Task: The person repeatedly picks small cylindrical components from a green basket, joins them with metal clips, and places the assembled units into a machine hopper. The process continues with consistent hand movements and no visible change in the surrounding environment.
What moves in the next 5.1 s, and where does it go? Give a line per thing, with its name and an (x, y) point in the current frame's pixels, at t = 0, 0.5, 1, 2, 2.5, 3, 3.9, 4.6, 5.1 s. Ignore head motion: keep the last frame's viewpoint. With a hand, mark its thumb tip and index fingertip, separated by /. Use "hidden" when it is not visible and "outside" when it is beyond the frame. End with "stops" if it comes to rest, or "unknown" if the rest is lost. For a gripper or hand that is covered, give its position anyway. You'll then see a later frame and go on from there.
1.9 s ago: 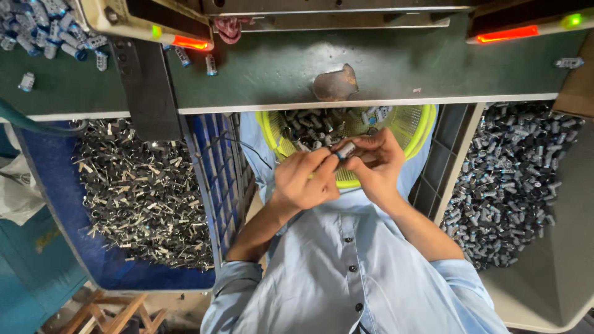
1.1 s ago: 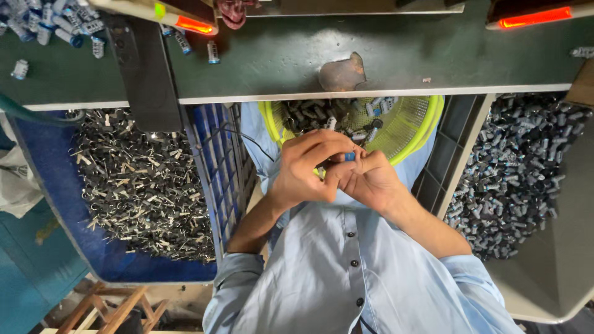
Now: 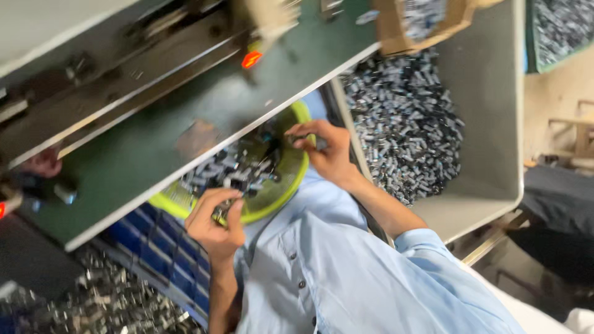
grey cylinder with blue cap: (296, 139) (395, 75) hidden hidden hidden hidden hidden hidden hidden
grey cylinder with blue cap: hidden hidden hidden hidden hidden hidden (272, 169) (235, 110) hidden
black metal clips: (221, 213) (222, 206) (226, 204) (224, 236) hidden hidden hidden hidden hidden
black metal clips: hidden hidden hidden hidden hidden hidden (249, 188) (226, 186) (213, 200)
left hand: (237, 196)/(234, 191) (238, 193)/(234, 190) (242, 193)/(239, 189) (238, 227)/(233, 225) (261, 188)/(253, 175) (265, 172)/(267, 162) (258, 185)/(251, 180) (229, 183)/(225, 176) (200, 196)/(206, 189)
right hand: (300, 134)/(300, 129) (392, 81)/(398, 64) outside (270, 167)/(284, 153) (203, 99)/(187, 94) unknown

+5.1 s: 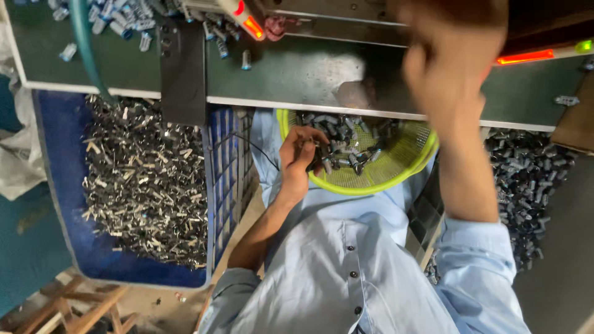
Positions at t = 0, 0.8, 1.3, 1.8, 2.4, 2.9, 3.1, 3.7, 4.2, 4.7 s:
grey cylinder with blue cap: (327, 165) (362, 161) (402, 51) hidden hidden hidden hidden hidden hidden hidden
grey cylinder with blue cap: hidden hidden hidden hidden (357, 160) (390, 109) hidden hidden hidden hidden
grey cylinder with blue cap: hidden hidden hidden hidden hidden hidden (312, 188) (309, 168) (319, 175) (339, 162)
black metal clips: (314, 153) (338, 168) (319, 167) (307, 145) (325, 168) hidden hidden hidden hidden hidden
left hand: (311, 142)/(313, 141) (341, 168)/(351, 161) (333, 166)/(332, 157) (324, 152)/(310, 141) (346, 164)/(334, 160) (194, 164)/(233, 173) (230, 155)/(267, 169) (228, 147)/(263, 155) (250, 153)/(277, 163) (330, 157)/(331, 150)
right hand: (409, 51)/(396, 41) (362, 161)/(375, 155) (408, 62)/(419, 53) (412, 42)/(397, 16) (363, 160)/(375, 156) (396, 96)/(410, 101) (413, 2)/outside (400, 102)/(398, 101) (395, 40)/(391, 37) (348, 162)/(345, 157)

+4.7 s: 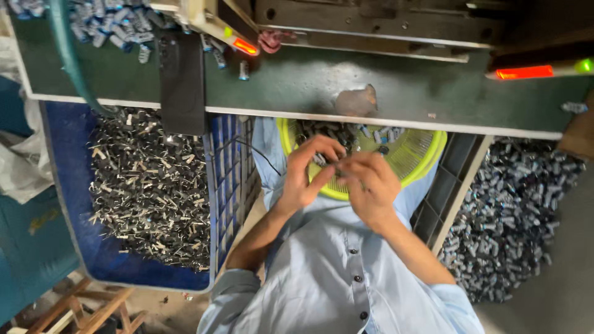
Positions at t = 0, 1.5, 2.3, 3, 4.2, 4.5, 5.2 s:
grey cylinder with blue cap: (340, 171) (371, 153) (350, 187) (359, 205) hidden hidden hidden
left hand: (331, 167)/(331, 160) (173, 218)/(163, 207) (349, 183)/(352, 175) (344, 196)/(363, 194) (335, 154)/(333, 147) (367, 125)/(375, 110) (369, 170)/(371, 160)
right hand: (350, 170)/(347, 165) (362, 162)/(376, 145) (347, 183)/(355, 172) (351, 195)/(344, 190) unknown

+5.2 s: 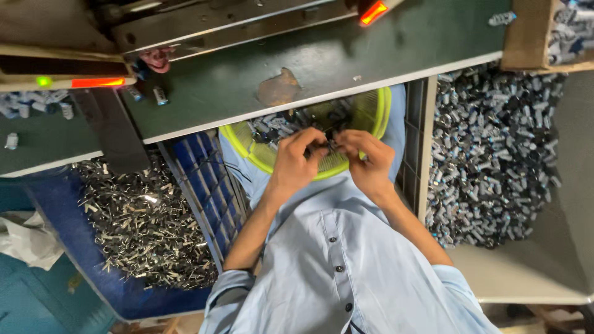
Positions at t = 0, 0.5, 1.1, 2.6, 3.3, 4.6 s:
grey cylinder with blue cap: hidden hidden hidden (315, 133) outside hidden
grey cylinder with blue cap: hidden hidden hidden hidden (288, 160) (311, 144)
left hand: (325, 147)/(323, 136) (308, 169)/(305, 167) (306, 115)/(311, 95) (281, 171)/(281, 167) (275, 171)/(285, 172) (297, 163)/(294, 158)
right hand: (348, 143)/(342, 135) (335, 142)/(349, 134) outside (309, 132)/(328, 120) outside (316, 146)/(321, 134)

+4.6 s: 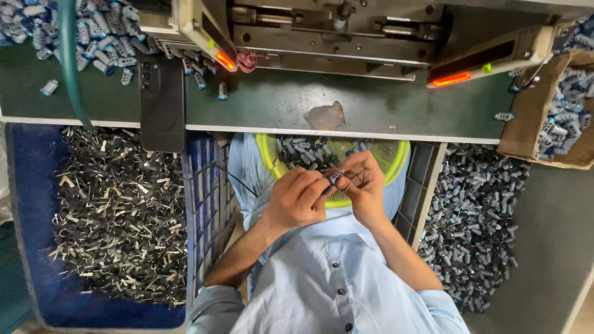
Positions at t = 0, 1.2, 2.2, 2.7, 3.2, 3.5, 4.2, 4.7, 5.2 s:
grey cylinder with blue cap: hidden hidden hidden hidden (335, 181) (352, 169) (357, 11) hidden hidden
black metal clip: hidden hidden hidden hidden (314, 180) (321, 182) (293, 185) (297, 186) hidden
left hand: (320, 190)/(323, 184) (297, 177)/(295, 169) (310, 181)/(316, 173) (277, 212)/(278, 190) (324, 184)/(321, 175) (314, 182)/(311, 179) (295, 175)/(307, 187) (311, 175)/(314, 186) (286, 167)/(274, 154)
right hand: (335, 180)/(342, 171) (357, 121)/(346, 127) (327, 178)/(327, 167) (327, 161)/(323, 146) (337, 183)/(347, 173) (348, 164)/(364, 163) (373, 14)/(367, 8) (356, 89)/(344, 78) (304, 158)/(298, 148)

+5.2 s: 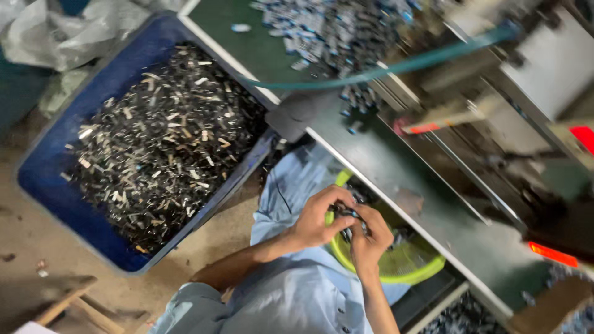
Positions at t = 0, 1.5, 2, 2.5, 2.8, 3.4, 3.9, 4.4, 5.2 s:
grey cylinder with blue cap: (347, 212) hidden hidden hidden hidden hidden (329, 215) (400, 199) (513, 151)
left hand: (350, 219)/(348, 203) (187, 146)/(176, 124) (185, 142)/(172, 117) (179, 143)/(162, 122) (234, 199)/(227, 189) (248, 244)/(256, 232) (340, 211)/(335, 198) (368, 207)/(365, 202) (259, 149)/(291, 169)
right hand: (355, 219)/(357, 209) (280, 164)/(290, 154) (299, 166)/(309, 158) (343, 192)/(342, 187) (356, 212)/(361, 205) (353, 222)/(357, 214) (335, 205)/(338, 197) (401, 193)/(414, 194) (517, 142)/(522, 140)

